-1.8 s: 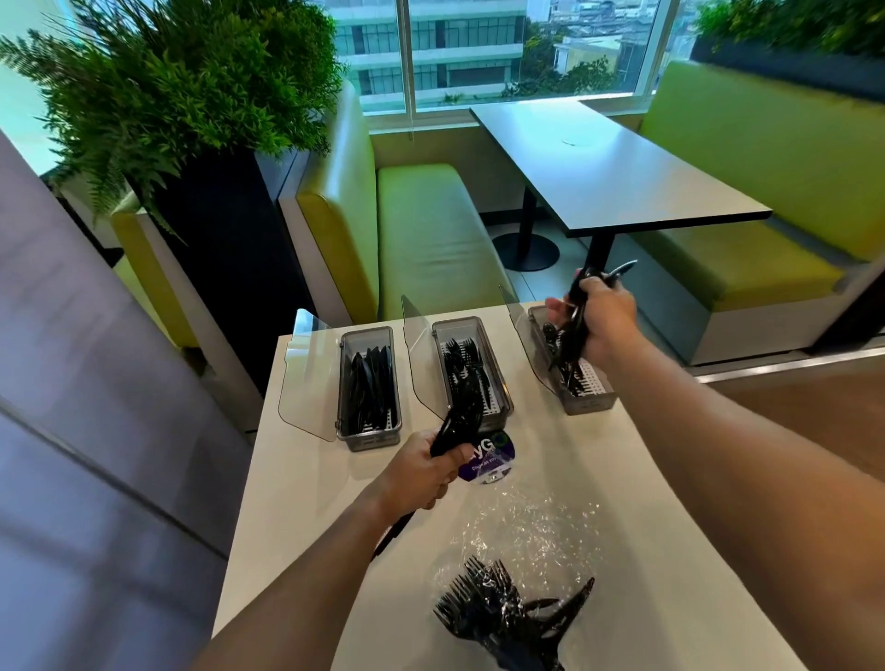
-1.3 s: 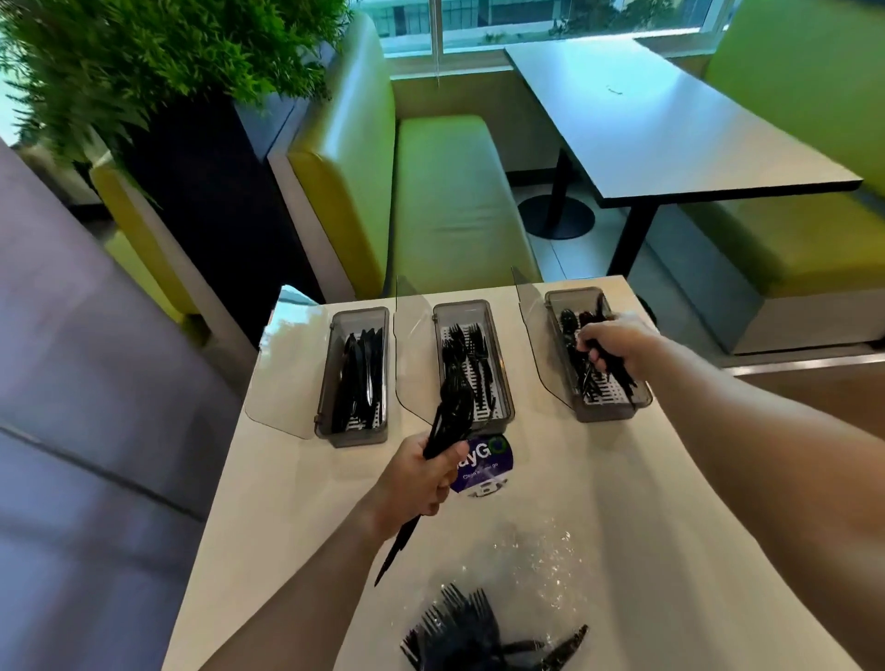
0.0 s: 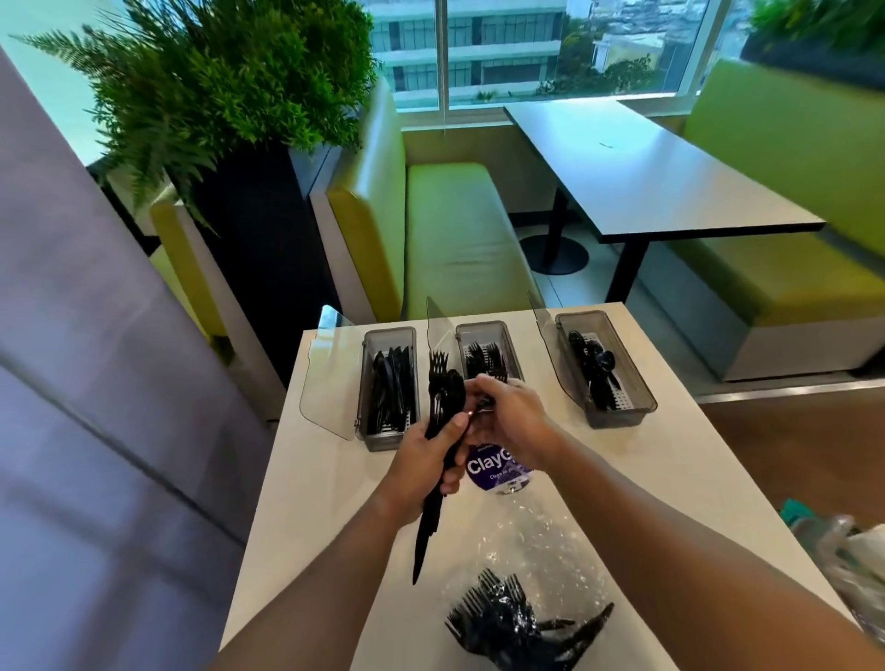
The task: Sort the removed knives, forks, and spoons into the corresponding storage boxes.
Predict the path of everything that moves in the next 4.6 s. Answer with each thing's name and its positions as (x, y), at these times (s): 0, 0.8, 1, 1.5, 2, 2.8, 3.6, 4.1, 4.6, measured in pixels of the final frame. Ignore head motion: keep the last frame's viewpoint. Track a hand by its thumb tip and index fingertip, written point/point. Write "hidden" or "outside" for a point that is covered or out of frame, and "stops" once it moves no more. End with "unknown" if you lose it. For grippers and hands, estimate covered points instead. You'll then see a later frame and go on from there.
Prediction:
bunch of black plastic cutlery: (438, 457) (416, 470) (422, 472) (430, 468) (421, 468) (408, 473) (392, 461) (398, 464) (441, 451)
few black plastic forks: hidden (477, 403) (502, 375) (493, 394) (505, 359) (500, 317) (493, 362) (484, 384) hidden
black plastic spoon: hidden hidden hidden hidden (438, 426) (423, 425) (399, 413) (407, 411) (468, 373)
left hand: (467, 417)/(464, 436) (445, 424)/(453, 446) (454, 427)/(463, 450) (463, 424)/(473, 448) (453, 427)/(460, 451) (442, 428)/(444, 450) (417, 417)/(421, 438) (430, 426)/(431, 440) (480, 418)/(474, 434)
right hand: (476, 379)/(458, 395) (466, 382)/(453, 389) (508, 345)/(493, 348) (452, 378)/(458, 384) (495, 334)/(487, 323) (490, 288)/(492, 289) (485, 355)/(478, 346) (454, 335)/(454, 335) (473, 354)/(476, 350)

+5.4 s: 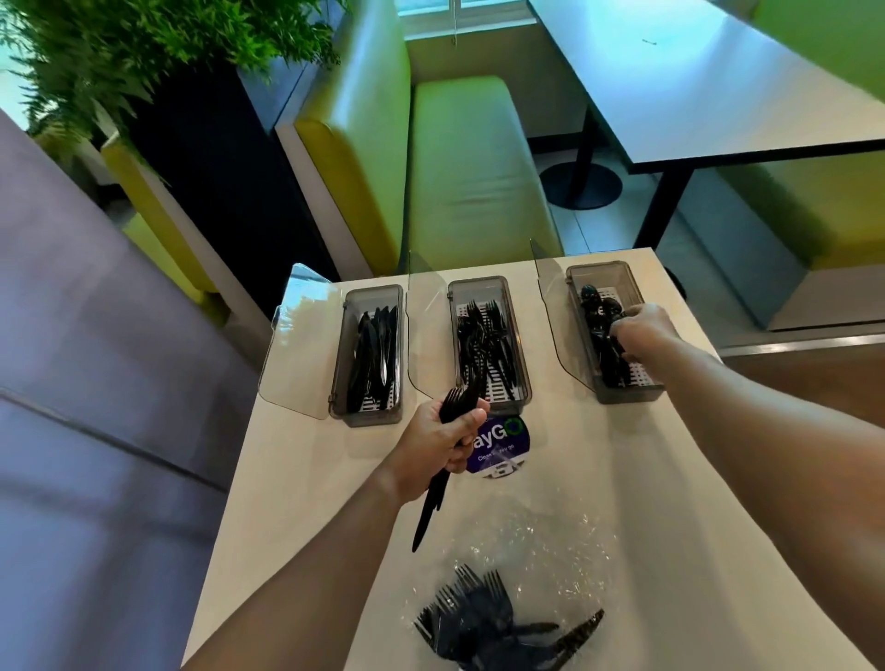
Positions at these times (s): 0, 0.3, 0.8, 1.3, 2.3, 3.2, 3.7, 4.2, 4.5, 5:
bunch of black plastic cutlery: (447, 454) (433, 462) (414, 468) (390, 463) (388, 492) (364, 458) (338, 406) (358, 392) (359, 376) (362, 357)
black plastic fork: hidden hidden (446, 389) (410, 410) (454, 400) (486, 345) hidden hidden hidden hidden
left hand: (483, 415)/(487, 412) (457, 418)/(473, 411) (433, 418)/(450, 417) (397, 403)/(422, 410) (400, 383)/(431, 398) (352, 431)/(370, 398) (317, 348)/(310, 330) (346, 404)/(368, 410) (349, 392)/(363, 412) (349, 379)/(360, 383)
right hand: (618, 334)/(611, 328) (622, 305)/(620, 292) (450, 345)/(458, 357) (405, 381)/(395, 398) (399, 395)/(401, 396) (481, 312)/(478, 307) (332, 348)/(324, 377) (338, 315)/(348, 349) (355, 314)/(351, 346) (418, 307)/(425, 323)

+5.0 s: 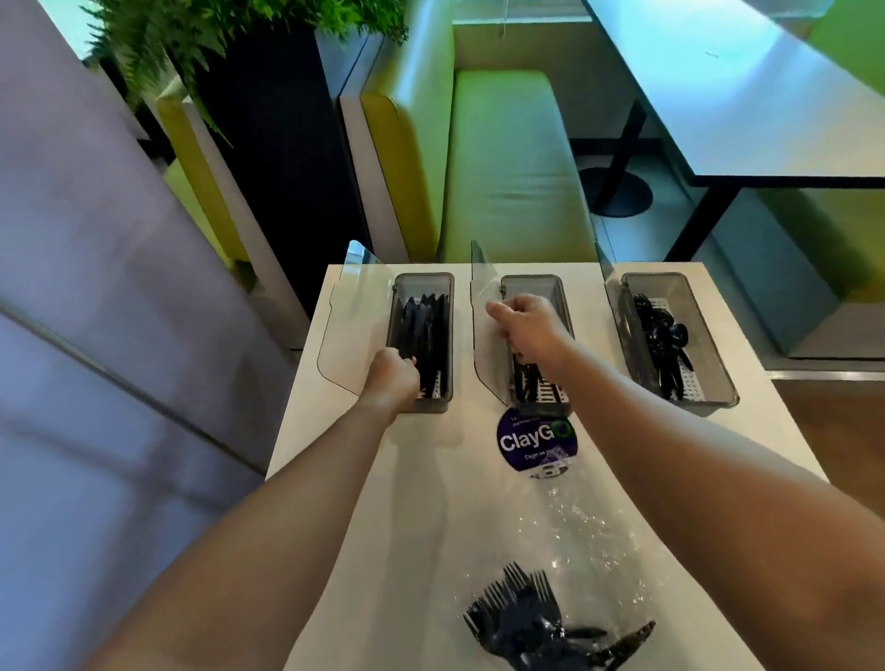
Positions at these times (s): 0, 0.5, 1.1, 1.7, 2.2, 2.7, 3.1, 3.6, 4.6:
clear plastic bag: (570, 560) (570, 560) (570, 549) (564, 521) (569, 528) (568, 530) (565, 527) (547, 533) (536, 546)
bundle of black forks and spoons: (534, 625) (534, 625) (534, 625) (539, 555) (544, 554) (542, 557) (536, 540) (518, 528) (612, 506)
left hand: (404, 364)/(415, 369) (455, 397)/(451, 411) (541, 486)/(541, 493) (568, 454)/(562, 455) (551, 453)/(548, 458) (541, 450)/(540, 456) (548, 448)/(543, 448) (498, 522)/(488, 486) (466, 479)/(468, 462)
right hand: (489, 299)/(493, 316) (542, 388)/(561, 418) (613, 553)/(601, 551) (582, 582)/(581, 547) (587, 530)/(579, 531) (611, 556)/(599, 541) (587, 534)/(594, 538) (574, 522)/(565, 523) (578, 519)/(592, 514)

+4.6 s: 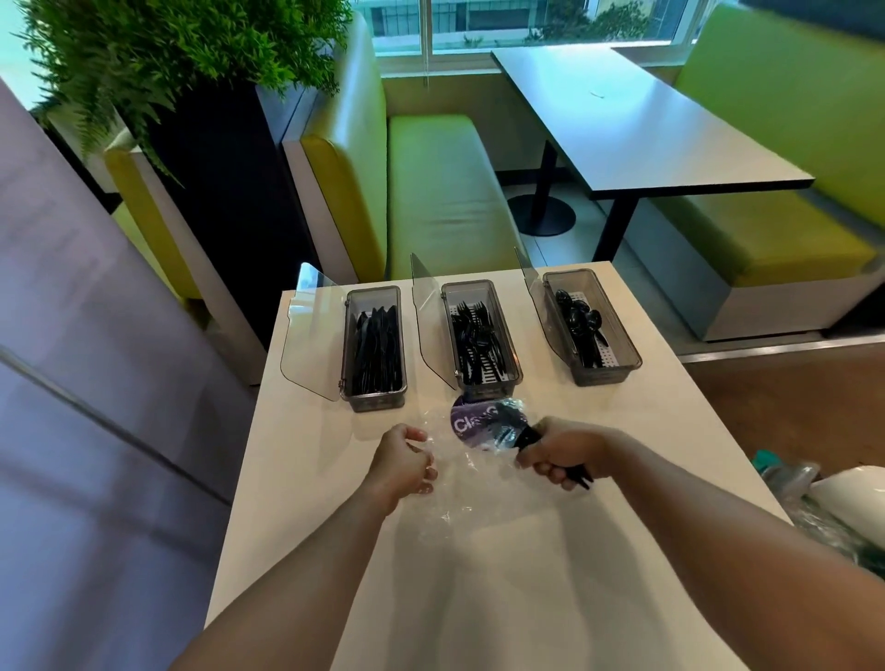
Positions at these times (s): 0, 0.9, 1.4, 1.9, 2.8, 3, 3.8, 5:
clear plastic bag: (477, 473) (532, 524) stops
bundle of black forks and spoons: (542, 448) (457, 372) (425, 379) (435, 391) (443, 399) (441, 404) (445, 405) (458, 398)
few black plastic spoons: hidden hidden hidden hidden (466, 375) (479, 376) (500, 384) (578, 310)
left hand: (424, 455)/(425, 440) (474, 372)/(485, 377) (436, 359)/(449, 378) (452, 368)/(462, 386) (456, 379)/(482, 389) (458, 388)/(480, 393) (463, 386)/(482, 396) (477, 377)/(488, 401)
right hand: (520, 469)/(530, 462) (457, 408)/(450, 401) (440, 446)/(442, 444) (443, 350)/(443, 369) (464, 363)/(454, 374) (485, 354)/(468, 353) (470, 357)/(472, 365) (561, 274)/(560, 283)

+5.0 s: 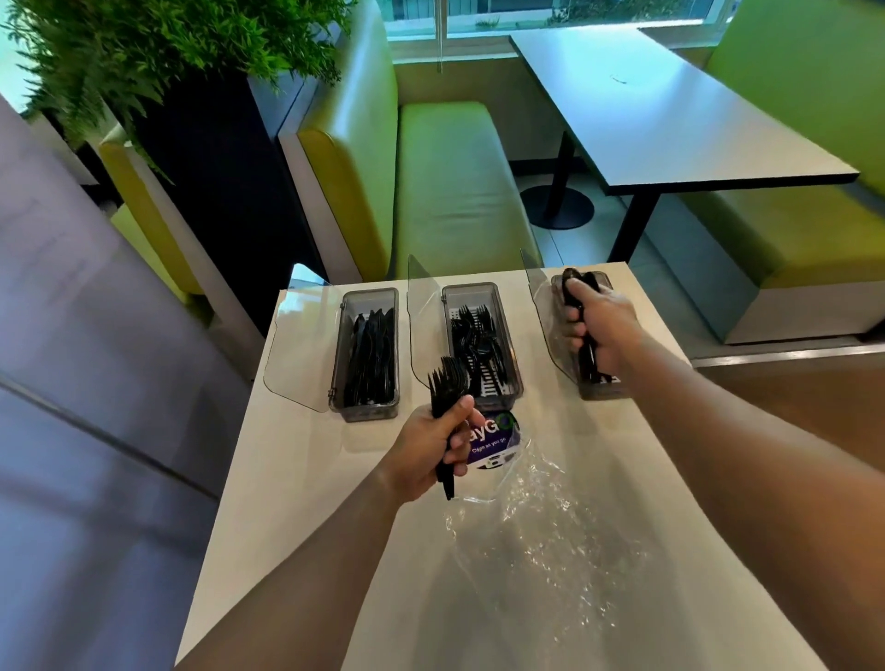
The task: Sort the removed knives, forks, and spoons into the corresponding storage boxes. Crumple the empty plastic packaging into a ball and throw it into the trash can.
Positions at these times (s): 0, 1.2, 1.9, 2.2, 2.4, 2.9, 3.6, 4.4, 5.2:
bundle of black forks and spoons: (448, 419) (443, 412) (420, 436) (433, 432) (454, 418) (477, 369) (479, 351) stops
few black plastic spoons: (584, 325) (600, 344) hidden hidden hidden hidden hidden hidden hidden
left hand: (469, 398)/(480, 423) (468, 387)/(482, 410) (453, 411)/(452, 436) (463, 419)/(461, 436) (473, 433)/(472, 444) (482, 400)/(485, 416) (408, 349)/(409, 337) (408, 368)/(407, 358) (259, 378)/(254, 355)
right hand: (566, 283)/(565, 294) (453, 368)/(454, 370) (410, 394)/(418, 390) (421, 398)/(434, 397) (442, 385)/(448, 388) (458, 354)/(455, 370) (472, 343)/(477, 339) (479, 352)/(472, 350) (388, 406)/(393, 386)

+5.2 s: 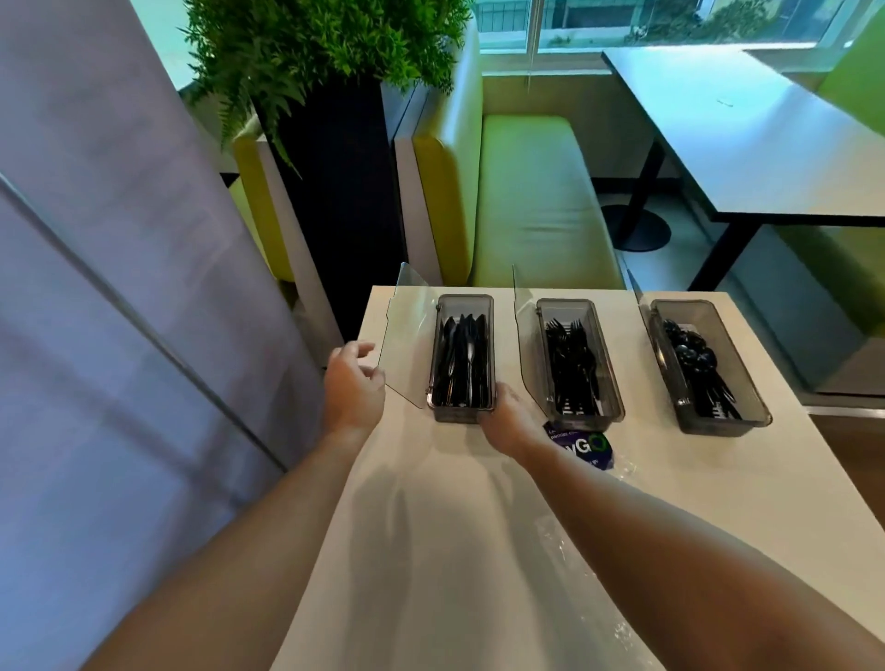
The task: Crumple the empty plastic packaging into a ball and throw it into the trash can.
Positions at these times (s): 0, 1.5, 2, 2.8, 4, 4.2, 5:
clear hinged box lid: (407, 338) (464, 351) stops
clear hinged box lid: (530, 339) (530, 339) (547, 339) (583, 358) stops
clear hinged box lid: (653, 342) (653, 342) (653, 342) (653, 342) (726, 352) (732, 355) (750, 368)
left hand: (375, 368)/(371, 346) (531, 401)/(517, 374) (556, 386)/(549, 363) (589, 412)/(586, 399) (745, 398)/(729, 359) (744, 411)/(732, 390) (681, 486)/(644, 456)
right hand: (490, 411)/(492, 393) (567, 458)/(571, 465) (613, 414)/(621, 391) (627, 425)/(619, 399) (744, 427)/(752, 395) (750, 425)/(755, 395) (707, 495)/(719, 519)

